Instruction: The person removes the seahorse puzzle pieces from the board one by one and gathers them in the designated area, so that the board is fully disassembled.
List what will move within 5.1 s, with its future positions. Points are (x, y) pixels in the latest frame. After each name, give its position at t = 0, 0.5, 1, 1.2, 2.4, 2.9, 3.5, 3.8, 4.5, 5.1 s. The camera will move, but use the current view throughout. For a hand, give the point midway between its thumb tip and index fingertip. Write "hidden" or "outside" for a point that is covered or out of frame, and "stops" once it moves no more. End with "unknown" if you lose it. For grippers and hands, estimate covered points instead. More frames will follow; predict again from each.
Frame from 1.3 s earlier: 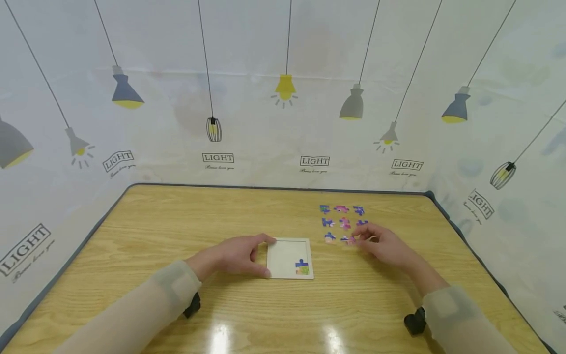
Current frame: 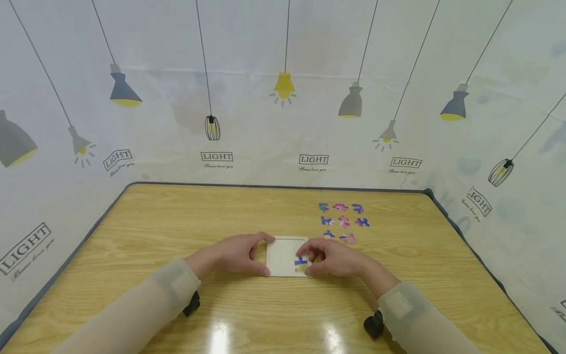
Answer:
blue and yellow puzzle piece: (301, 265) (301, 265) (302, 265) (303, 263) (314, 250) (333, 239) (358, 237) (370, 237) stops
right hand: (302, 259) (302, 259) (303, 259) (303, 259) (314, 244) (334, 238) (357, 234) (367, 235) stops

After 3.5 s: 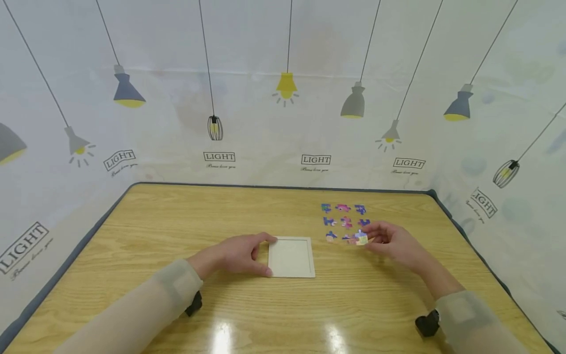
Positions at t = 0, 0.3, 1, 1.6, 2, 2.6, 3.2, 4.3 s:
blue and yellow puzzle piece: (361, 238) (372, 238) stops
right hand: (359, 235) (370, 236) (369, 237) (368, 237) (368, 236) (367, 237) (368, 236) (372, 230)

